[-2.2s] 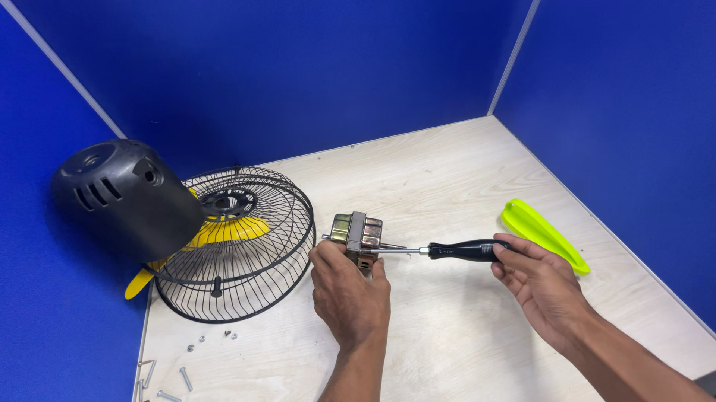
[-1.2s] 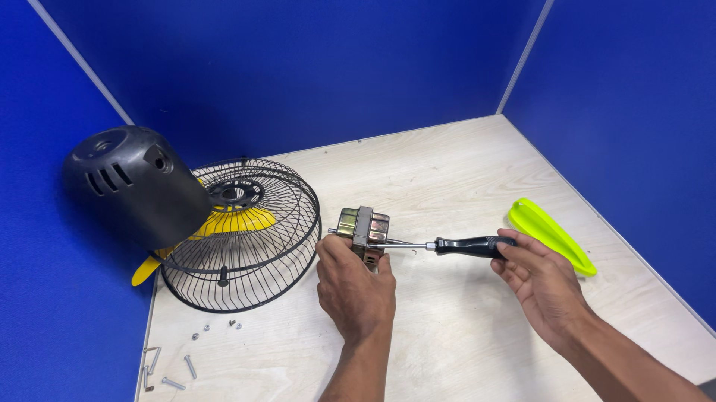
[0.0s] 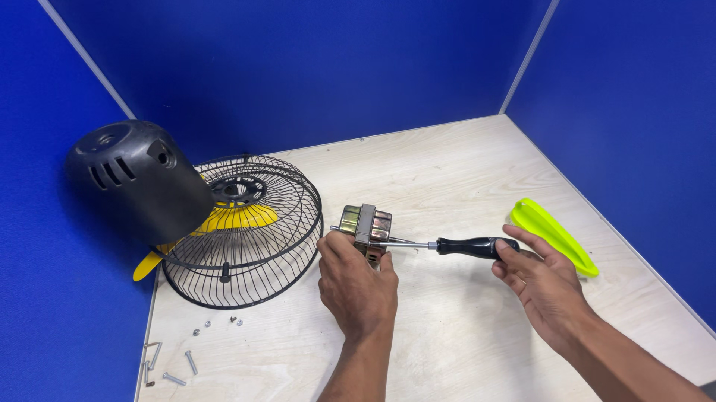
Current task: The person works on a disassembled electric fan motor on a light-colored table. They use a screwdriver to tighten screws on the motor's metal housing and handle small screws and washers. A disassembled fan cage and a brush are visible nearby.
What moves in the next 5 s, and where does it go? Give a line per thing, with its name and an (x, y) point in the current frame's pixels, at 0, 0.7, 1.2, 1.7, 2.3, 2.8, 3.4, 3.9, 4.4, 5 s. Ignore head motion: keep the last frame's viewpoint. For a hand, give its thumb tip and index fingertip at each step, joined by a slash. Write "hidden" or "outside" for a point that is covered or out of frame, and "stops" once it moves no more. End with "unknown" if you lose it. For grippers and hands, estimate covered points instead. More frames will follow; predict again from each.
metal fan motor: (365, 231) (369, 232) (362, 234) (361, 234) (361, 233) (360, 231) (362, 234) (358, 239) (363, 239) (346, 255)
black-handled screwdriver: (449, 246) (453, 249) (448, 257) (445, 258) (442, 265) (441, 265) (440, 274) (440, 276) (478, 265) (473, 271)
left hand: (388, 262)/(353, 246) (390, 262)/(353, 242) (388, 260)/(351, 243) (388, 260)/(347, 245) (387, 260)/(351, 243) (388, 260)/(353, 244) (387, 260)/(353, 242) (385, 260)/(344, 237) (386, 261)/(341, 229) (385, 253)/(334, 220)
right hand: (498, 247)/(498, 233) (499, 246)/(492, 245) (489, 253)/(484, 251) (485, 266)/(483, 249) (473, 268)/(471, 270) (475, 264)/(469, 281) (475, 269)/(468, 293) (466, 280)/(467, 280) (496, 272)/(493, 274) (497, 271)/(491, 277)

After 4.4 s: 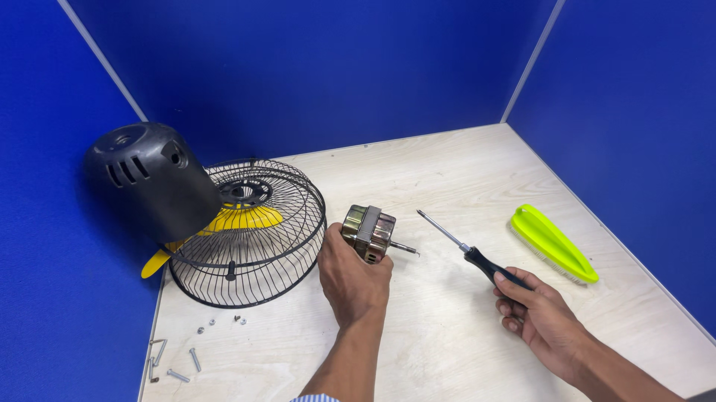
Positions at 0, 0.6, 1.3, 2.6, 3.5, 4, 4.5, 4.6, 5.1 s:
metal fan motor: (368, 232) (353, 244) (379, 237) (426, 212) (426, 212) (426, 212) (426, 212) (426, 212) (363, 240)
black-handled screwdriver: (477, 258) (471, 267) (478, 263) (492, 251) stops
long silver bolt: (195, 360) (195, 360) (195, 360) (195, 360) (270, 260) (359, 262) (431, 286) (427, 289) (416, 320)
left hand: (388, 264)/(344, 232) (387, 255)/(337, 223) (406, 253)/(352, 225) (364, 264)/(342, 241) (278, 275)/(265, 272) (355, 275)/(354, 271) (427, 285)/(420, 286) (417, 279)/(394, 263) (395, 290)/(340, 214)
right hand: (497, 276)/(494, 279) (497, 276)/(492, 282) (490, 283)/(496, 283) (492, 278)/(530, 259) (498, 275)/(519, 258) (481, 272)/(486, 254) (435, 292)/(435, 283) (432, 290)/(432, 285) (419, 323)/(419, 324)

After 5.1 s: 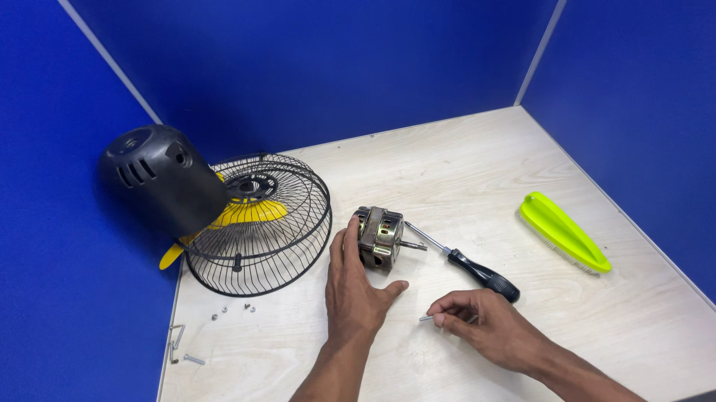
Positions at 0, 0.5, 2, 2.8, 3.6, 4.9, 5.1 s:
metal fan motor: (378, 237) (371, 249) (399, 258) (392, 264) (388, 275) (378, 271) (379, 271)
long silver bolt: (428, 318) (433, 318) (441, 266) (424, 265) (416, 271) (410, 272) (408, 272)
left hand: (409, 289)/(355, 215) (392, 282)/(349, 234) (430, 271)/(381, 241) (432, 278)/(381, 241) (424, 286)/(380, 246) (400, 279)/(392, 270) (391, 276)/(388, 279)
right hand: (432, 322)/(432, 324) (437, 320)/(438, 323) (449, 274)/(449, 274) (436, 272)/(436, 269) (427, 272)/(424, 268) (417, 280)/(416, 272) (414, 279)/(417, 276)

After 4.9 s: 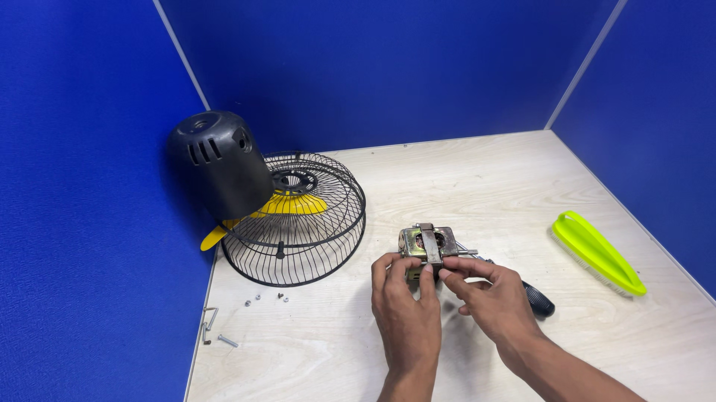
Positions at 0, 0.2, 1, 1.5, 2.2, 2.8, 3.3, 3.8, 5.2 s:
small silver nut: (258, 297) (258, 297) (258, 297) (258, 297) (258, 297) (270, 303) (336, 274) (416, 264) hidden
left hand: (427, 271)/(419, 262) (418, 268)/(414, 271) (277, 320)/(240, 309) (263, 319)/(256, 316) (272, 322)/(257, 309) (268, 317)/(262, 312) (333, 285)/(328, 281) (416, 270)/(409, 263) (419, 262)/(417, 267)

